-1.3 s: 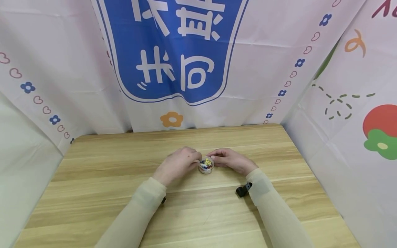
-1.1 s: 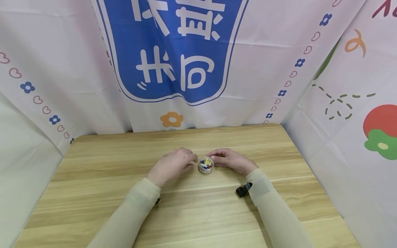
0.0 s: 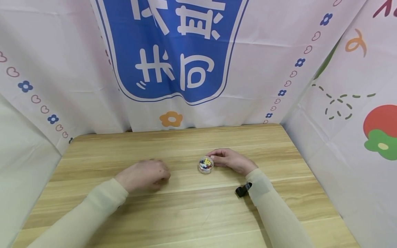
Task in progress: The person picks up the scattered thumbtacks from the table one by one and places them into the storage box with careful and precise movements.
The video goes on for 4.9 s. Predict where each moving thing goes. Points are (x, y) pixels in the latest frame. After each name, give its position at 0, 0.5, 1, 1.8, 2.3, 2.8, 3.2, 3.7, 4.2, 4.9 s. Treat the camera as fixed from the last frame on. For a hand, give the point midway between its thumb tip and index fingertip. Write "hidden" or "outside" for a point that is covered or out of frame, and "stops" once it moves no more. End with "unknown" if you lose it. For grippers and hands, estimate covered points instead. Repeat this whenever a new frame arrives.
small thumbtack: hidden (166, 181) (174, 181) (189, 171) (201, 162) hidden hidden hidden hidden hidden
left hand: (155, 184) (152, 181) (165, 181) (183, 172) (196, 165) (195, 164) (181, 168) (162, 175) (150, 179) (153, 176)

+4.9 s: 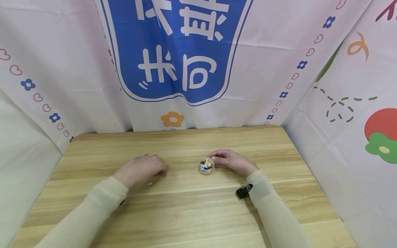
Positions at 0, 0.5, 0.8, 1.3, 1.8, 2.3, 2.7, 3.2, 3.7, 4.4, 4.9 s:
red thumbtack: (164, 174) (182, 172) (189, 169) (202, 163) (209, 165) stops
left hand: (154, 176) (176, 173) (184, 171) (196, 167) (203, 166) (190, 168) (172, 171) (155, 179) (145, 182) (160, 175) unknown

